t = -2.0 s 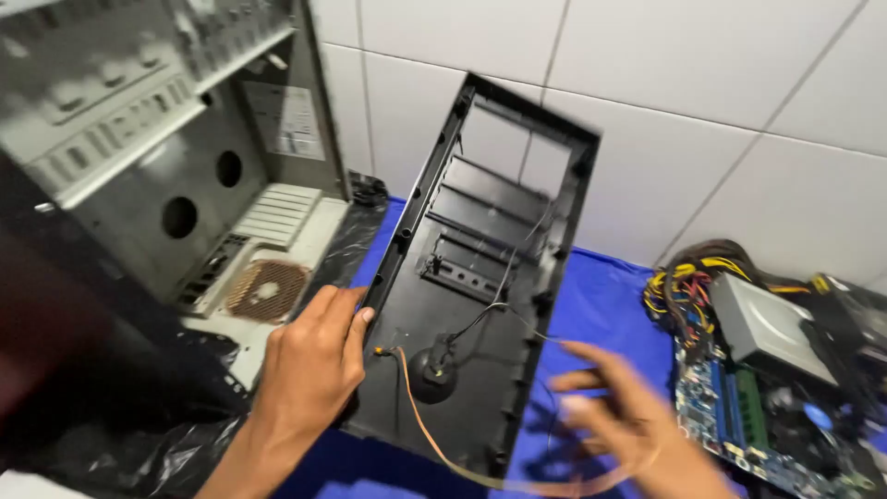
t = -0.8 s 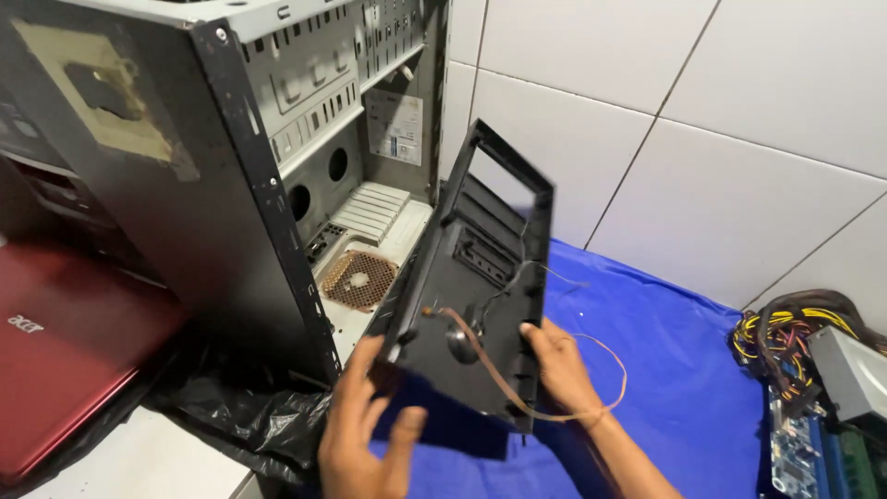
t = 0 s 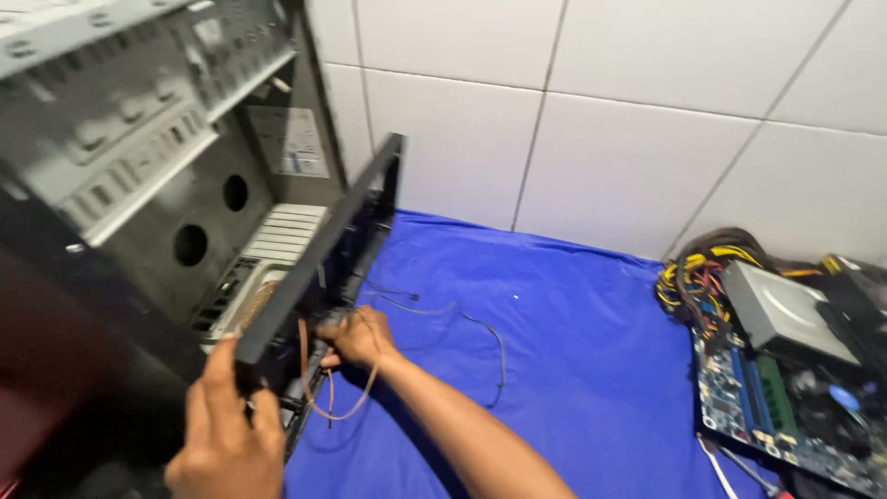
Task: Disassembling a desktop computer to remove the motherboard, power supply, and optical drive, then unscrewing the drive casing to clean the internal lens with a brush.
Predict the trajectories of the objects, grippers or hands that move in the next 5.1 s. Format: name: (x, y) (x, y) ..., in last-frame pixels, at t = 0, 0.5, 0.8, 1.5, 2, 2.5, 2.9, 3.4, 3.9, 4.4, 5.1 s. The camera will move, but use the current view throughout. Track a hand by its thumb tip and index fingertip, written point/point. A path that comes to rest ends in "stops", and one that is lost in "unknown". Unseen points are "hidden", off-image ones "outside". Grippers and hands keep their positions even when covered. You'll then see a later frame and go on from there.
black power supply with cables: outside outside outside outside outside outside outside outside outside (878, 118) outside
left hand: (232, 382)/(228, 335) (237, 368)/(224, 316) (283, 374)/(226, 322) (686, 353)/(684, 356) (787, 316)/(730, 344) (794, 328)/(718, 348) (757, 325)/(709, 322) (680, 358)/(663, 332) (685, 278)/(629, 211) (520, 262)/(513, 230) outside
right hand: (320, 328)/(334, 343) (326, 322)/(349, 335) (400, 377)/(400, 348) outside outside outside outside outside outside outside outside

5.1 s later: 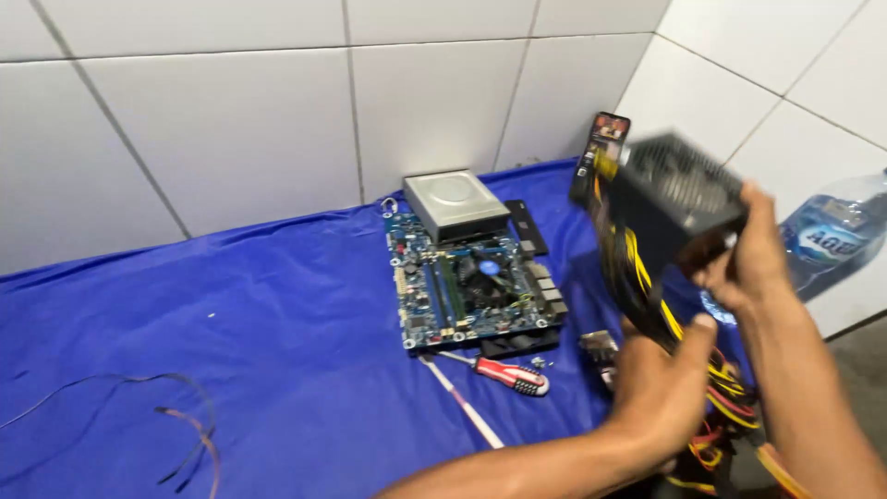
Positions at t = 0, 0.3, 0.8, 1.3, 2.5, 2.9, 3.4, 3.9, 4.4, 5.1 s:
black power supply with cables: (675, 201) (672, 276) (667, 283) (667, 279) (667, 279) (667, 279) (667, 279) (667, 279) (667, 279) hidden
silver optical drive: (455, 204) (455, 204) (455, 204) (455, 204) (455, 208) (448, 199) (400, 195) (327, 294) (250, 419) (244, 424)
left hand: (706, 319)/(711, 358) (748, 364)/(727, 385) (708, 454)/(692, 427) (406, 278)/(401, 304) (376, 304)/(370, 310) (176, 491)/(178, 442) outside outside/(11, 435) outside outside
right hand: (747, 183)/(722, 218) (741, 255)/(719, 275) (718, 267)/(719, 302) (543, 261)/(554, 245) (485, 200)/(509, 220) (475, 184)/(488, 207) (448, 178)/(455, 200) (388, 272)/(380, 285) (299, 388)/(303, 402) (306, 392)/(332, 404)

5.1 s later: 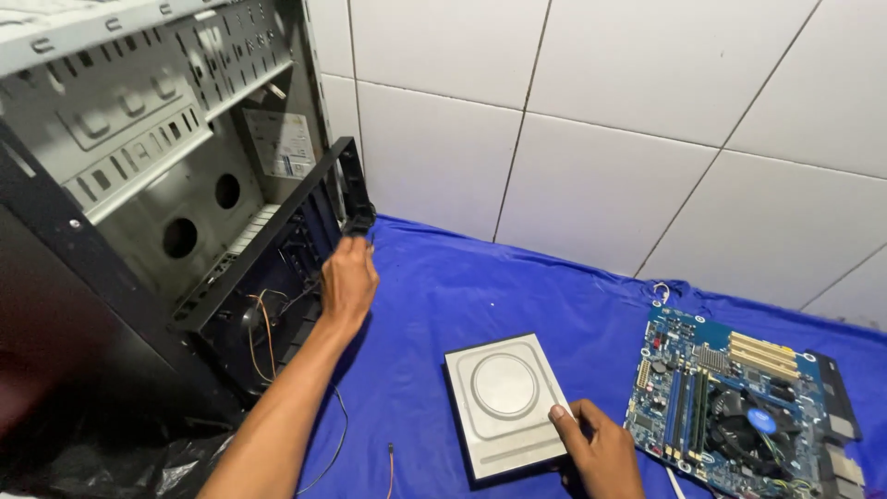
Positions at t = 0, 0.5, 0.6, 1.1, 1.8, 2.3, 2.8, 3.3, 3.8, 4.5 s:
black computer case front panel: (284, 270) (342, 315) (332, 314) (332, 314) (332, 314) (332, 314) (336, 314) (334, 278) (319, 79) (307, 130)
left hand: (369, 247)/(366, 254) (371, 253)/(377, 252) (377, 274)/(389, 272) (387, 271)/(378, 267) (298, 242)/(304, 237) (302, 453)/(307, 482) (287, 292)/(272, 273) (293, 241)/(287, 224) (233, 120)/(196, 102) (288, 227)/(272, 230)
right hand: (558, 411)/(569, 436) (559, 409)/(560, 434) (559, 410)/(562, 434) (552, 411)/(560, 428) stops

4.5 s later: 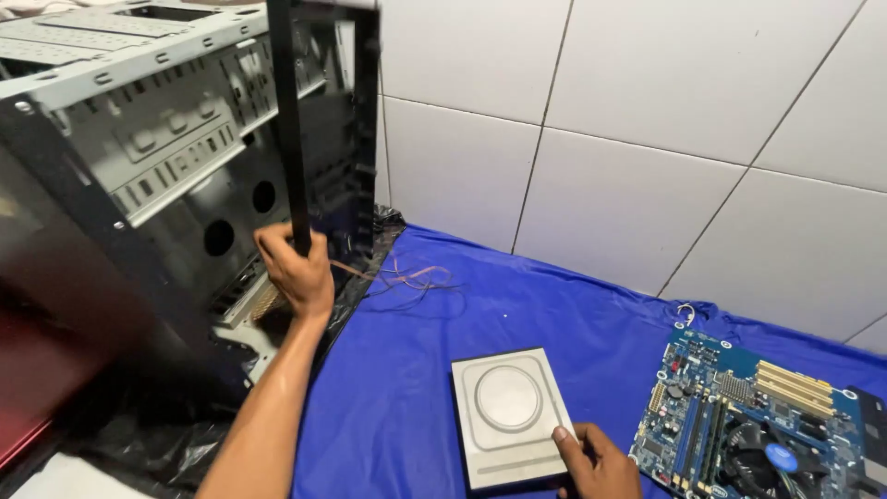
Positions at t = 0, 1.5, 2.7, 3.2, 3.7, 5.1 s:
black computer case front panel: (330, 146) (337, 173) stops
silver optical drive: (514, 417) (497, 430) (498, 427) (495, 425) (542, 412) (522, 410)
red and white screwdriver: outside outside outside outside hidden (538, 484)
left hand: (309, 235)/(294, 236) (474, 371)/(473, 360) (475, 368)/(474, 359) (475, 365)/(474, 358) (519, 350)/(517, 342) (490, 367)/(506, 343)
right hand: (562, 428)/(557, 445) outside/(606, 493) unknown

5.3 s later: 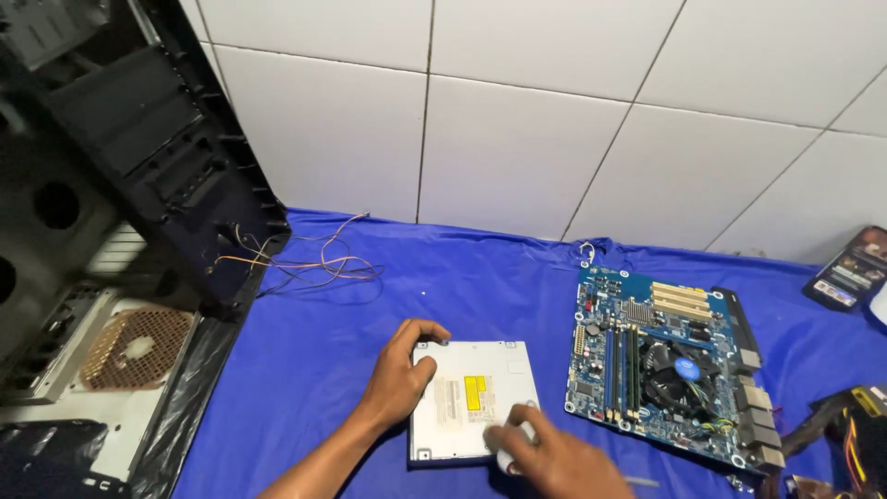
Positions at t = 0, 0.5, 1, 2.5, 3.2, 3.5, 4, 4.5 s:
silver optical drive: (474, 401) (486, 409) stops
red and white screwdriver: (516, 446) (599, 277) (575, 307) (561, 303) (553, 299) (553, 301) (559, 297) (558, 308)
left hand: (424, 365)/(444, 338) (437, 372)/(458, 344) (443, 369)/(458, 350) (443, 371)/(458, 352) (443, 370)/(457, 352) (443, 370)/(457, 351) (442, 369)/(457, 351) (515, 324)/(536, 283)
right hand: (517, 476)/(498, 430) (604, 270)/(616, 235) (583, 304)/(604, 267) (573, 301)/(582, 259) (558, 292)/(551, 258) (564, 295)/(546, 254) (565, 282)/(557, 254) (578, 294)/(552, 263)

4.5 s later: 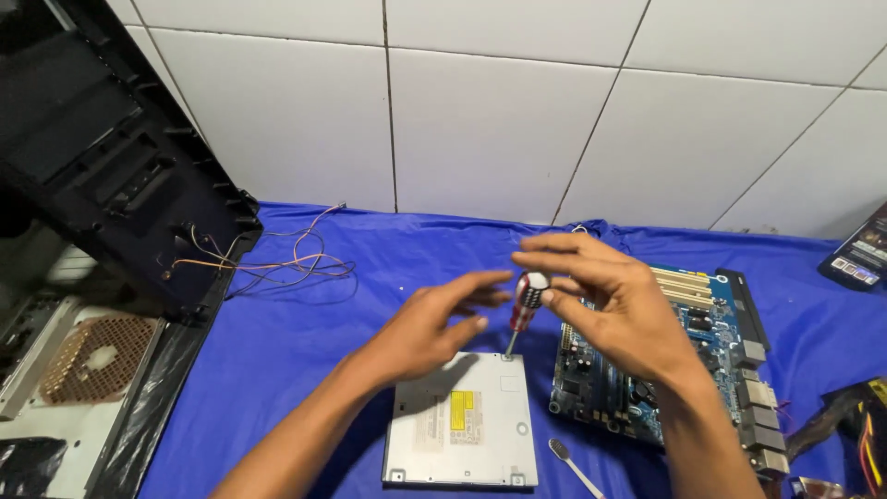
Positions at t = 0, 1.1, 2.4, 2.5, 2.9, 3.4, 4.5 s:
red and white screwdriver: (524, 310) (523, 304) (519, 297) stops
left hand: (484, 325)/(507, 279) (519, 306)/(532, 285) (519, 310)/(528, 295) (521, 314)/(528, 298) (525, 313)/(528, 293) (442, 341)/(449, 338) (415, 358)/(418, 360)
right hand: (546, 294)/(515, 259) (524, 279)/(517, 243) (524, 273)/(517, 234) (537, 269)/(518, 233) (533, 269)/(519, 238) (536, 272)/(517, 238) (527, 272)/(534, 240)

